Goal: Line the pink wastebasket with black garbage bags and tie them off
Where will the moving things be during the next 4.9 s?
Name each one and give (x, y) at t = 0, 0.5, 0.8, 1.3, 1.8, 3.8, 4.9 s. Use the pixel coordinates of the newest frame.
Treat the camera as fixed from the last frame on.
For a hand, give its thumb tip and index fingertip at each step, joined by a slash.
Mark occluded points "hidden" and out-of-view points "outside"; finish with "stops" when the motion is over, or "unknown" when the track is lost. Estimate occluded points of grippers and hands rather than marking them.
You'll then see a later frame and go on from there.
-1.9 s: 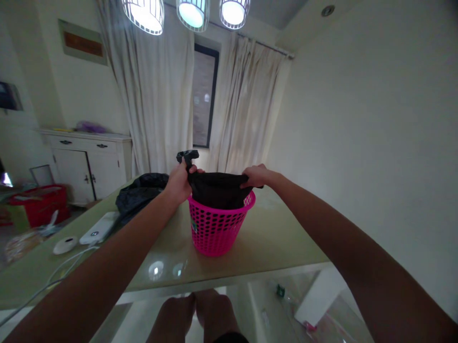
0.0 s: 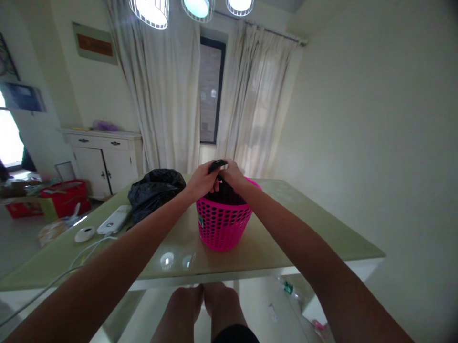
filled black garbage bag: (225, 191) (224, 190) (222, 192) (222, 191) (221, 192) (283, 224) (271, 222)
empty black garbage bag: (154, 191) (154, 191) (154, 191) (154, 191) (154, 191) (162, 183) (239, 169)
left hand: (225, 165)/(227, 167) (220, 166)/(221, 172) (218, 162)/(214, 172) (214, 162)/(214, 173) unknown
right hand: (208, 168)/(213, 171) (218, 175)/(218, 180) (218, 187)/(213, 181) (216, 182)/(218, 177) (229, 179)/(225, 183) (276, 194)/(281, 199) unknown

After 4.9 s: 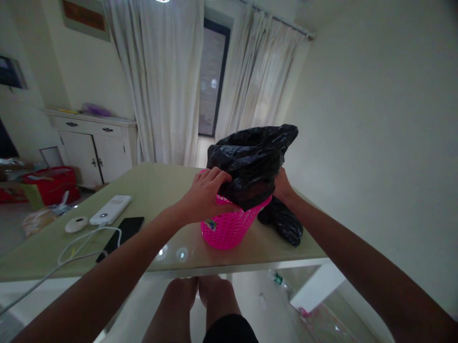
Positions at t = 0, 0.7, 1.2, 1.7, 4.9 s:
empty black garbage bag: (249, 164) (240, 147) (249, 167) (241, 178) (216, 197)
left hand: (238, 206)/(230, 185) (209, 163)/(206, 157) (208, 196)/(207, 192) (209, 211)/(205, 213) (192, 203)/(190, 194)

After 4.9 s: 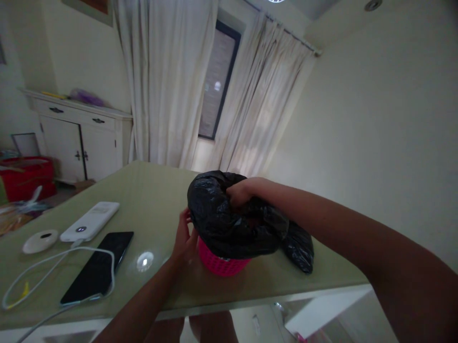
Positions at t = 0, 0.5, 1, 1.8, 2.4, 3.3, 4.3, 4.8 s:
empty black garbage bag: (233, 219) (232, 221) (232, 217) (239, 213) (232, 214) (228, 218) (227, 228) (224, 225)
pink plastic wastebasket: (225, 253) (225, 253) (225, 253) (225, 253) (227, 253) (222, 260) (227, 269) (227, 269)
left hand: (197, 221)/(194, 207) (192, 209)/(191, 201) (180, 207)/(189, 203) (192, 219)/(212, 197) (192, 228)/(194, 193) (206, 201)/(199, 205) unknown

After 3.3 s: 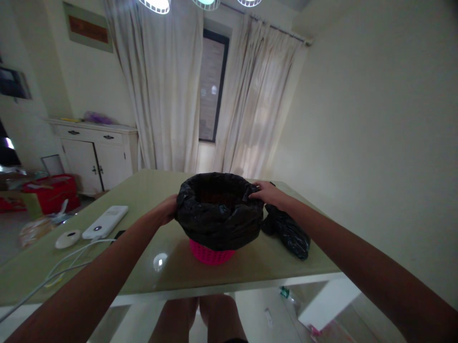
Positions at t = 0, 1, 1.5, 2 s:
right hand: (250, 197)/(248, 192) (248, 183)/(252, 179) (253, 182)/(250, 184) (259, 183)/(251, 180)

